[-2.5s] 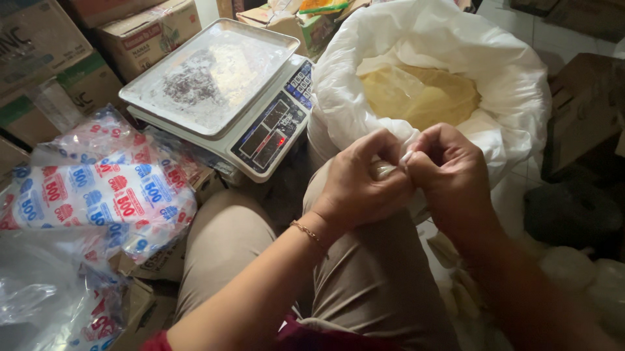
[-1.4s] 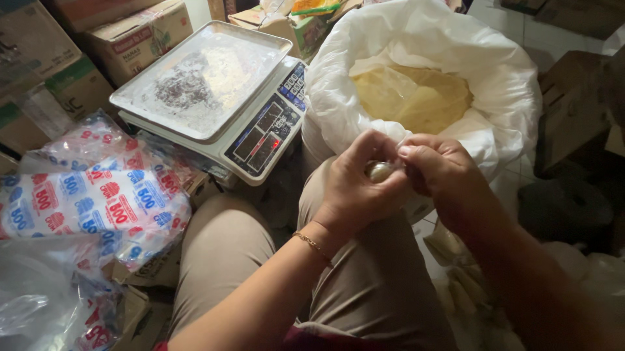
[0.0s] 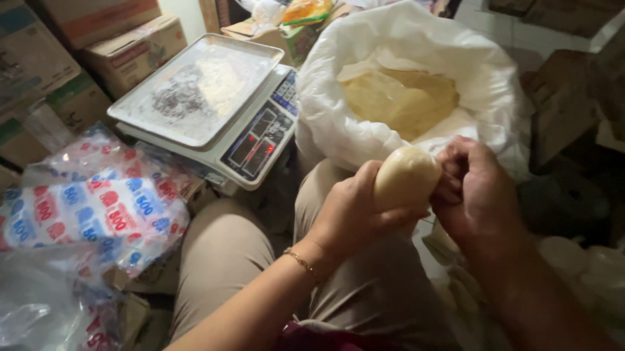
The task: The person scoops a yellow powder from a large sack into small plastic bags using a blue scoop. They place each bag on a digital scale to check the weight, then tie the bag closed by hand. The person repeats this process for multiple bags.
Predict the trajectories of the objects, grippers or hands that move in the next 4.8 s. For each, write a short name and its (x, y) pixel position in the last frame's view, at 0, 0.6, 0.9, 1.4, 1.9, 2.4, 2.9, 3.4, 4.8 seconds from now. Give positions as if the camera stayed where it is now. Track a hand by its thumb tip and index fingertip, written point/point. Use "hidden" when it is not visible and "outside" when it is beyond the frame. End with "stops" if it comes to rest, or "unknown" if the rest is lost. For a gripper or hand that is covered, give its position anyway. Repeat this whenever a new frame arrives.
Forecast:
small plastic bag filled with yellow powder: (406, 179) (484, 246) (508, 277) hidden hidden hidden hidden hidden hidden
left hand: (423, 211)/(391, 174) (467, 232)/(473, 215) (476, 243)/(485, 235) (492, 294)/(512, 292) (313, 199)/(311, 169) (187, 227)/(181, 202) (283, 215)/(258, 190) (395, 233)/(383, 233) (354, 307)/(383, 287)
right hand: (456, 143)/(453, 159) (502, 242)/(486, 236) (497, 288)/(502, 273) (528, 270)/(513, 263) (312, 259)/(302, 232) (291, 296)/(275, 274) (366, 201)/(355, 200) (374, 209)/(366, 201) (377, 223)/(367, 200)

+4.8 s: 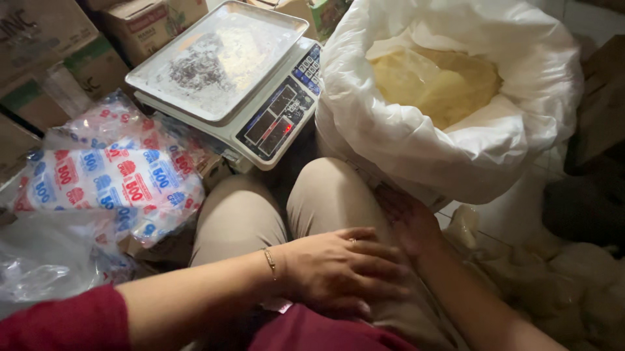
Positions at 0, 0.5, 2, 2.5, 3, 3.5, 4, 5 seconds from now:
empty clear plastic bag: hidden hidden hidden hidden hidden (159, 130) (259, 147) (287, 132)
left hand: (366, 301)/(397, 282) (414, 284)/(419, 262) (165, 201)/(148, 191) (137, 190)/(128, 193) (135, 192)/(125, 192) (137, 192)/(134, 192) (251, 114)/(230, 72) (267, 100)/(262, 98)
right hand: (391, 213)/(382, 189) (387, 216)/(378, 186) (246, 117)/(250, 123) (173, 179)/(167, 174) (155, 179)/(148, 175) (185, 83)/(190, 81) (272, 98)/(268, 93) (314, 114)/(294, 111)

